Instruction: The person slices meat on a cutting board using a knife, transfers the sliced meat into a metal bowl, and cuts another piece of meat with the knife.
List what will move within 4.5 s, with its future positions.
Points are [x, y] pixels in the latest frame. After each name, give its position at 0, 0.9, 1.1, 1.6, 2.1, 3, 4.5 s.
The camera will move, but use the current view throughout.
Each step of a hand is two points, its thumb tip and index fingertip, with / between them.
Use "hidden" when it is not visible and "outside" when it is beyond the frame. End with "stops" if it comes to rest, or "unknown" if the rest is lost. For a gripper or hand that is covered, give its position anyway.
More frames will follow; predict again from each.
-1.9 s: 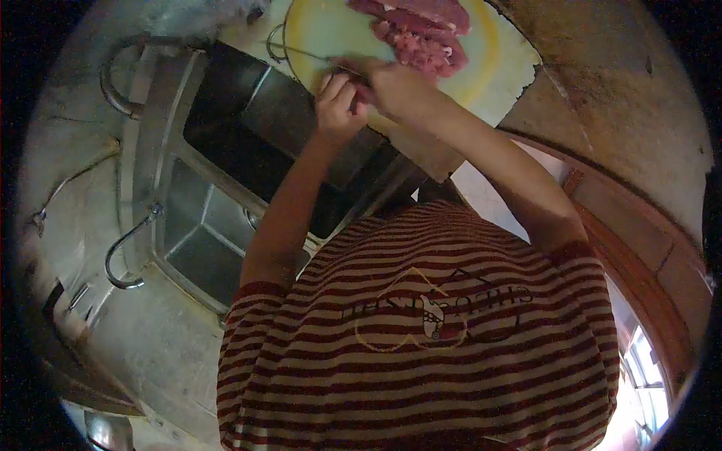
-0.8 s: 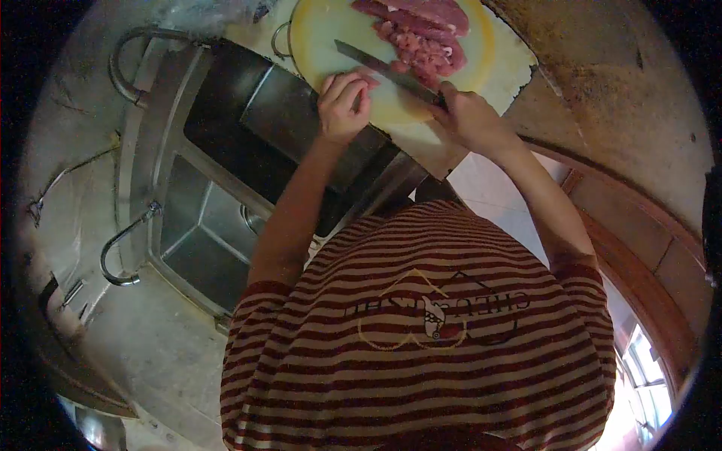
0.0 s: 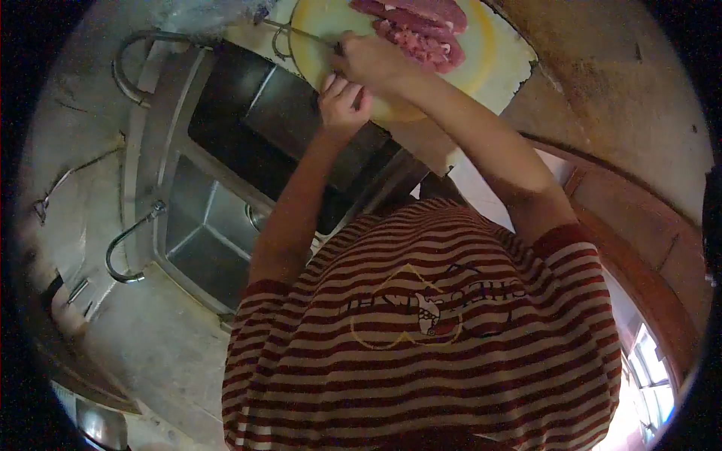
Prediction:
steel cleaver: [299, 33] [298, 39] [388, 49] [491, 52] [498, 39] [417, 29] [359, 12]
long strip of raw meat: [408, 23] [408, 23] [408, 23] [409, 18] [413, 23] [370, 66] [378, 84]
pile of meat slices: [420, 47] [420, 47] [425, 48] [431, 54] [431, 54] [443, 27] [429, 28]
left hand: [361, 92]/[361, 88] [366, 92]/[364, 85] [369, 82]/[370, 73] [400, 7]/[385, 10] [422, 21]/[411, 16] [372, 74]/[357, 56] [373, 53]/[374, 44]
right hand: [334, 60]/[348, 47] [341, 73]/[350, 62] [424, 94]/[438, 86] [498, 114]/[504, 118] [502, 107]/[507, 112] [449, 67]/[464, 66] [393, 57]/[408, 45]

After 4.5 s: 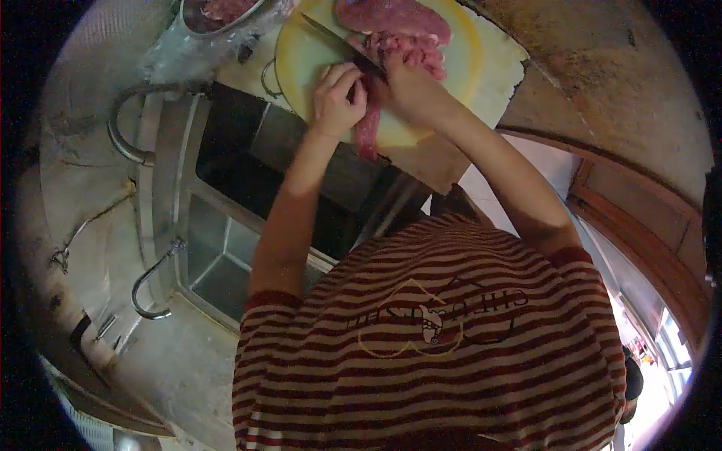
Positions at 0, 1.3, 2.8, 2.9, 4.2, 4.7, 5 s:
steel cleaver: [337, 42] [331, 53] [389, 16] [390, 36] [388, 106] [313, 61] [348, 55]
left hand: [360, 82]/[359, 72] [355, 86]/[356, 76] [345, 94]/[345, 87] [355, 97]/[356, 90] [363, 103]/[360, 96] [365, 102]/[360, 92] [364, 99]/[362, 90]
right hand: [380, 84]/[392, 67] [382, 87]/[387, 70] [432, 50]/[438, 38] [433, 73]/[440, 58] [442, 157]/[455, 146] [368, 90]/[374, 79] [401, 93]/[412, 78]

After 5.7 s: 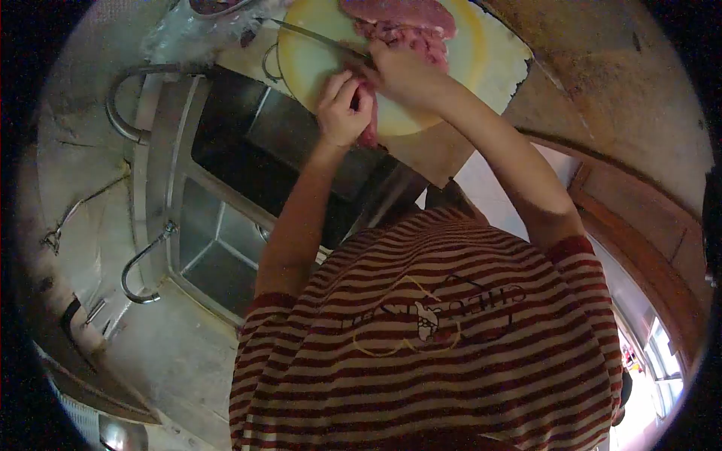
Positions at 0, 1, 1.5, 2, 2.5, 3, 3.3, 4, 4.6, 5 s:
steel cleaver: [314, 36] [365, 82] [359, 86] [304, 26] [377, 98] [309, 66] [365, 39] [401, 56] [393, 57] [384, 69]
long strip of raw meat: [368, 108] [369, 113] [367, 120] [368, 112] [369, 120] [368, 118] [359, 114] [361, 83] [364, 87] [366, 88]
left hand: [363, 88]/[359, 81] [355, 88]/[350, 81] [361, 90]/[358, 82] [357, 88]/[353, 82] [358, 91]/[355, 85] [356, 92]/[353, 86] [352, 101]/[341, 92] [370, 78]/[350, 59] [375, 73]/[369, 61] [370, 76]/[362, 61]
right hand: [366, 71]/[373, 56] [424, 129]/[433, 111] [417, 129]/[427, 116] [355, 62]/[368, 49] [435, 141]/[448, 129] [356, 85]/[364, 71] [413, 85]/[423, 67] [443, 98]/[452, 84] [442, 103]/[452, 92] [439, 114]/[452, 101]

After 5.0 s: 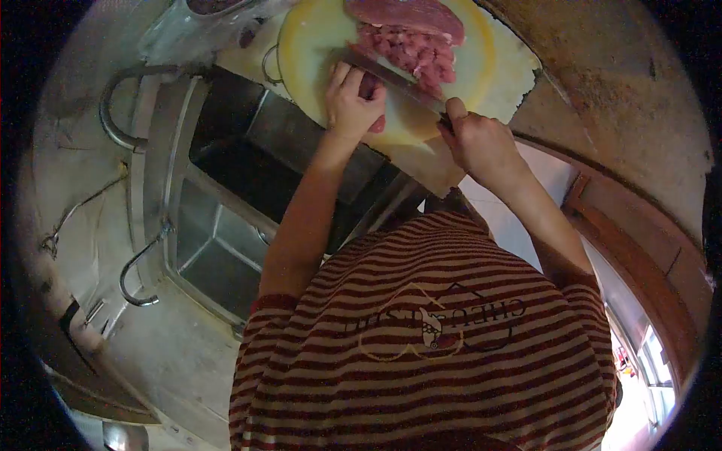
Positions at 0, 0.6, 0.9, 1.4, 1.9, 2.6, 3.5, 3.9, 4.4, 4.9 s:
steel cleaver: [389, 78] [356, 58] [304, 28] [384, 75] [360, 53] [322, 43] [364, 71] [322, 41] [373, 84] [368, 77]
left hand: [374, 83]/[367, 68] [374, 85]/[365, 71] [371, 83]/[363, 66] [371, 79]/[365, 68] [373, 83]/[369, 70] [371, 81]/[362, 68] [371, 81]/[364, 70] [368, 85]/[360, 72] [367, 87]/[360, 81] [366, 86]/[360, 82]
right hand: [444, 127]/[458, 114] [420, 104]/[426, 90] [359, 63]/[368, 44] [443, 124]/[455, 110] [413, 92]/[427, 75] [383, 79]/[389, 64] [418, 117]/[430, 102] [371, 79]/[387, 66] [428, 131]/[438, 107] [424, 130]/[429, 114]

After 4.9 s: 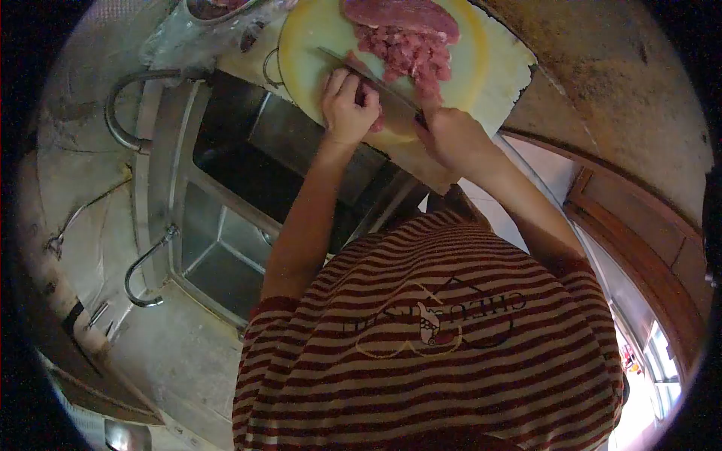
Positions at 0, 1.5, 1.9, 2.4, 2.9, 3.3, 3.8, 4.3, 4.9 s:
steel cleaver: [367, 77] [345, 66] [377, 75] [366, 81] [310, 45] [378, 49] [374, 78] [373, 90] [363, 79]
right hand: [422, 127]/[427, 111] [404, 115]/[412, 99] [426, 121]/[434, 104] [419, 128]/[428, 114] [363, 82]/[371, 63] [423, 100]/[437, 80] [425, 126]/[435, 108] [425, 137]/[437, 118] [418, 129]/[425, 119]

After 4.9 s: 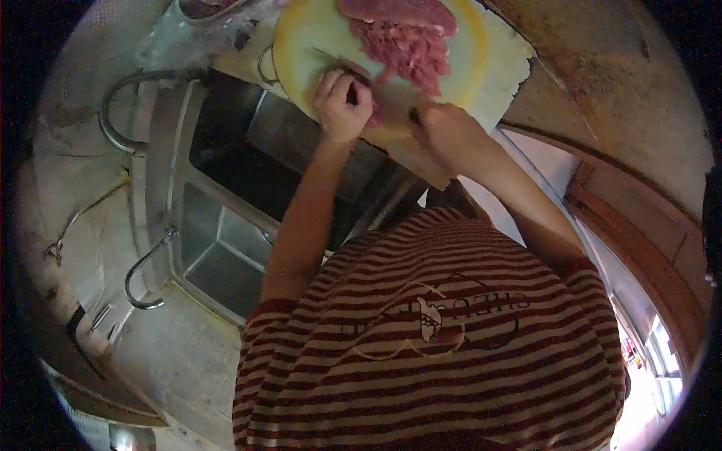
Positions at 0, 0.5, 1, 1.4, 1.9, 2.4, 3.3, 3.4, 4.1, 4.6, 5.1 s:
steel cleaver: [358, 74] [372, 24] [370, 73] [329, 48] [383, 93] [410, 94] [349, 77] [338, 71] [381, 93] [307, 64] [397, 65]
left hand: [358, 84]/[354, 80] [357, 83]/[354, 76] [356, 82]/[353, 77] [355, 80]/[351, 72] [363, 92]/[356, 81] stops
right hand: [415, 124]/[422, 113] [413, 70]/[421, 43] [423, 119]/[431, 101] [379, 91]/[392, 76] [438, 140]/[451, 127] [458, 144]/[472, 135] [410, 117]/[419, 103] [398, 111]/[403, 95] [436, 134]/[450, 118] [363, 93]/[363, 77] [447, 112]/[455, 98]

